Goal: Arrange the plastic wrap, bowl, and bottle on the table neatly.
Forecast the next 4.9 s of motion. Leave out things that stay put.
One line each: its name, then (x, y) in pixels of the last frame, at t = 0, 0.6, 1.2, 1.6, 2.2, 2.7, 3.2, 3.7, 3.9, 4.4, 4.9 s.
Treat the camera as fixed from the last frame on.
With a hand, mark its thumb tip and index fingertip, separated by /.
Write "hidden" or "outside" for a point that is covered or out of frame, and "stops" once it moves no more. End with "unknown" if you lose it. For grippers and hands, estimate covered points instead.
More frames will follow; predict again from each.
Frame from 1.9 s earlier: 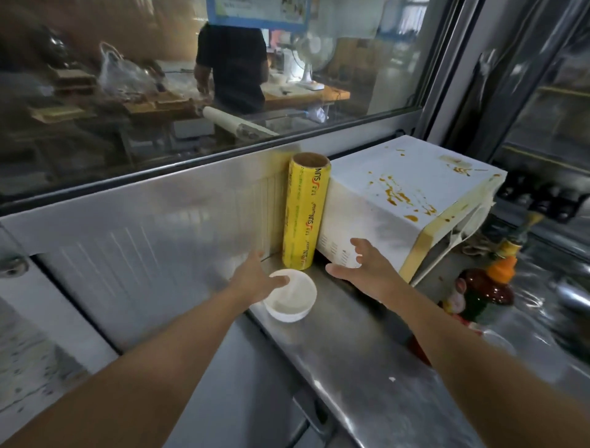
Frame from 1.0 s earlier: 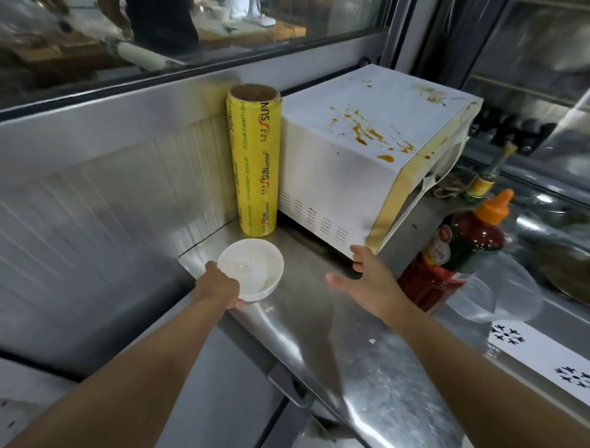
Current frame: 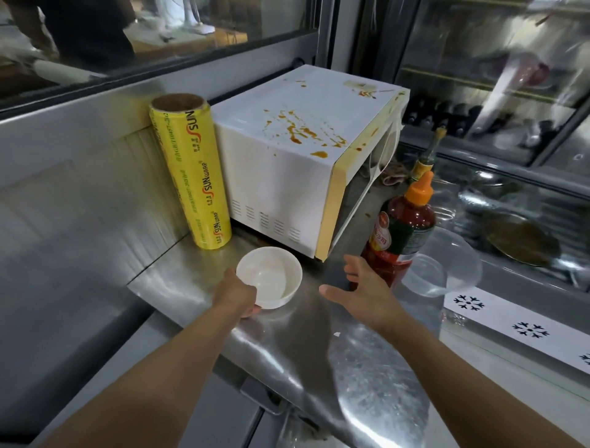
red sauce bottle with orange cap: (398, 236) (398, 236) (396, 243) (398, 244) (362, 279) (243, 266) (163, 235) (162, 217) (162, 213) stops
left hand: (250, 292)/(238, 272) (332, 263)/(293, 227) (425, 253)/(378, 207) (434, 246)/(387, 206) (400, 275)/(350, 226) (275, 253)/(214, 206) (182, 220)/(121, 184) (177, 200)/(125, 181) (177, 197)/(125, 179) (181, 200)/(132, 180) (181, 207)/(130, 187)
right hand: (319, 285)/(343, 251) (374, 262)/(397, 233) (425, 238)/(450, 201) (426, 239)/(443, 204) (394, 237)/(402, 191) (285, 210)/(297, 168) (213, 204)/(231, 163) (208, 211)/(228, 170) (207, 212)/(227, 171) (213, 213)/(232, 175) (219, 222)/(238, 183)

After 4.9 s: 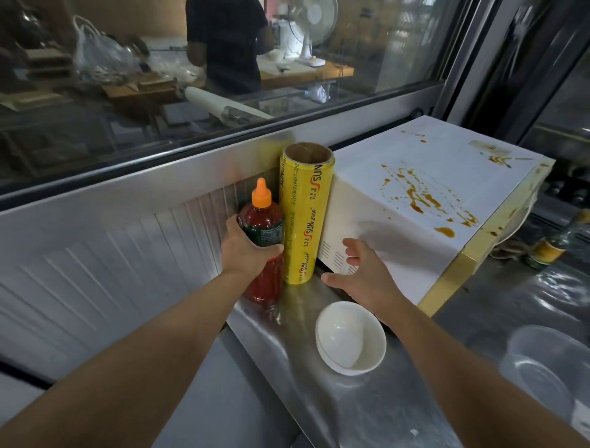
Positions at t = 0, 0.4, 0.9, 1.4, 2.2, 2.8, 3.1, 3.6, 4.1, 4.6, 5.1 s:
clear plastic bowl: (549, 371) (549, 371) (549, 371) (549, 371) (549, 371) (548, 383) (557, 343) (545, 293) (548, 289) (543, 295) (562, 325)
small glass bottle with yellow label: (551, 245) (551, 245) (551, 245) (551, 245) (551, 245) (551, 245) (551, 245) (551, 245) (554, 238) (561, 243) outside
left hand: (283, 247)/(243, 217) (294, 261)/(245, 231) (402, 323)/(358, 262) (553, 378)/(487, 298) (573, 332)/(526, 289) (502, 339)/(504, 337) (511, 309)/(515, 309) (504, 268)/(503, 266) (504, 264)/(514, 262) (497, 269)/(510, 268) (502, 293)/(520, 293)
right hand: (319, 274)/(342, 236) (345, 292)/(373, 246) (456, 344)/(495, 289) outside outside outside outside (577, 249)/outside (564, 226)/(573, 224) (576, 228)/(577, 227) outside

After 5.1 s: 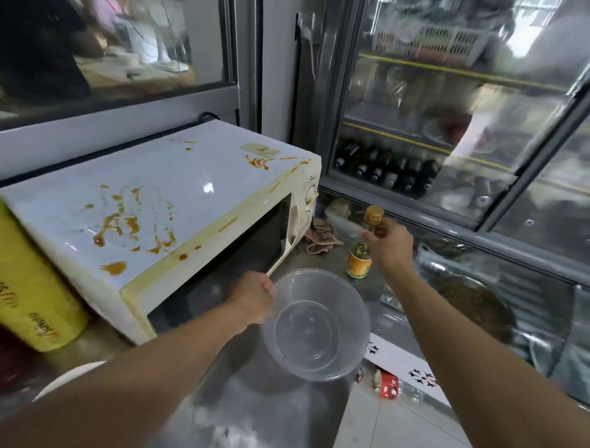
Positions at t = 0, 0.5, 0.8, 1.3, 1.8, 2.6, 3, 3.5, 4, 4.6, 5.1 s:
clear plastic bowl: (314, 324) (214, 438) outside outside outside outside outside outside outside outside outside
small glass bottle with yellow label: (363, 245) (308, 309) (222, 367) (29, 391) outside outside outside outside outside outside outside
left hand: (264, 304)/(275, 301) (152, 390)/(168, 381) outside/(38, 438) outside outside outside outside outside outside outside outside
right hand: (361, 228)/(367, 224) (298, 288)/(312, 278) (202, 342)/(218, 338) outside outside outside outside outside outside outside outside

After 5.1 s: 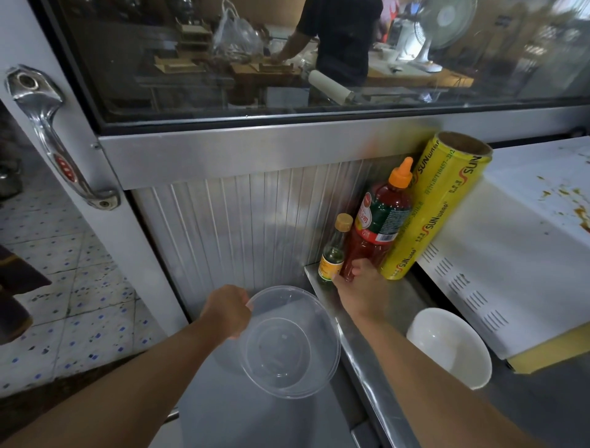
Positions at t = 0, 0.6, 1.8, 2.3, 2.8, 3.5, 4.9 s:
white bowl: (449, 348) (449, 348) (449, 348) (447, 349) (461, 335) (404, 343) (389, 316)
clear plastic bowl: (289, 342) (274, 342) (288, 335) (338, 359) (342, 373) (390, 354) (381, 315)
left hand: (242, 312)/(248, 311) (231, 315)/(234, 313) (239, 309)/(247, 304) (287, 330)/(295, 327) (297, 342)/(302, 339) (342, 316)/(339, 321) (345, 305)/(343, 304)
right hand: (334, 270)/(348, 267) (323, 269)/(340, 278) (366, 276)/(371, 281) (460, 364)/(500, 361) (479, 364)/(497, 349) (454, 355)/(456, 342) (422, 317)/(438, 302)

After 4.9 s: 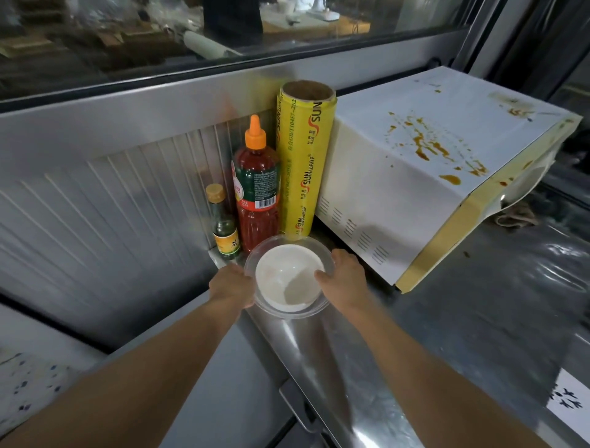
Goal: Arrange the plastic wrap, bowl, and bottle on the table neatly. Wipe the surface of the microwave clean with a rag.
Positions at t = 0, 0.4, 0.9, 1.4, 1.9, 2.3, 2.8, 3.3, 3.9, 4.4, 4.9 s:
brown rag: (516, 215) (516, 215) (516, 215) (516, 215) (516, 215) (516, 215) (516, 215) (516, 215) (512, 205) (539, 212) outside
left hand: (245, 279)/(246, 278) (267, 283)/(236, 270) (329, 314)/(304, 274) (478, 423)/(445, 367) outside outside outside (569, 262)/(534, 237) (516, 238)/(496, 224) (536, 232)/(516, 219) outside
right hand: (315, 270)/(330, 252) (323, 290)/(359, 254) (408, 347)/(451, 304) outside outside outside outside outside (507, 211)/(511, 189) (558, 204)/(548, 202) outside

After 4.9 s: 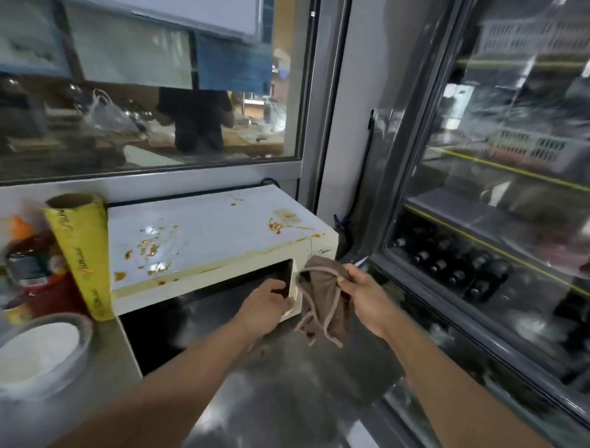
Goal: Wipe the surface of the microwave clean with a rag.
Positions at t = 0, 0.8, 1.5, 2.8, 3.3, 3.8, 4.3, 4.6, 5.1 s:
brown rag: (323, 300) (220, 375) (234, 351) (218, 328) (203, 332) (197, 288) (205, 273) (209, 262) (131, 274)
left hand: (291, 299)/(288, 288) (182, 259)/(197, 273) (163, 388)/(178, 371) (121, 316)/(106, 338) (202, 289)/(196, 290) (180, 312)/(201, 277) (113, 288)/(119, 261) (108, 305)/(103, 278) (97, 315)/(96, 289)
right hand: (335, 278)/(325, 275) (263, 320)/(261, 304) (261, 254)/(259, 243) (265, 278)/(279, 285) (225, 297)/(184, 294) (201, 270)/(179, 262) (207, 251)/(198, 246) (200, 268)/(195, 247) (113, 281)/(114, 259)

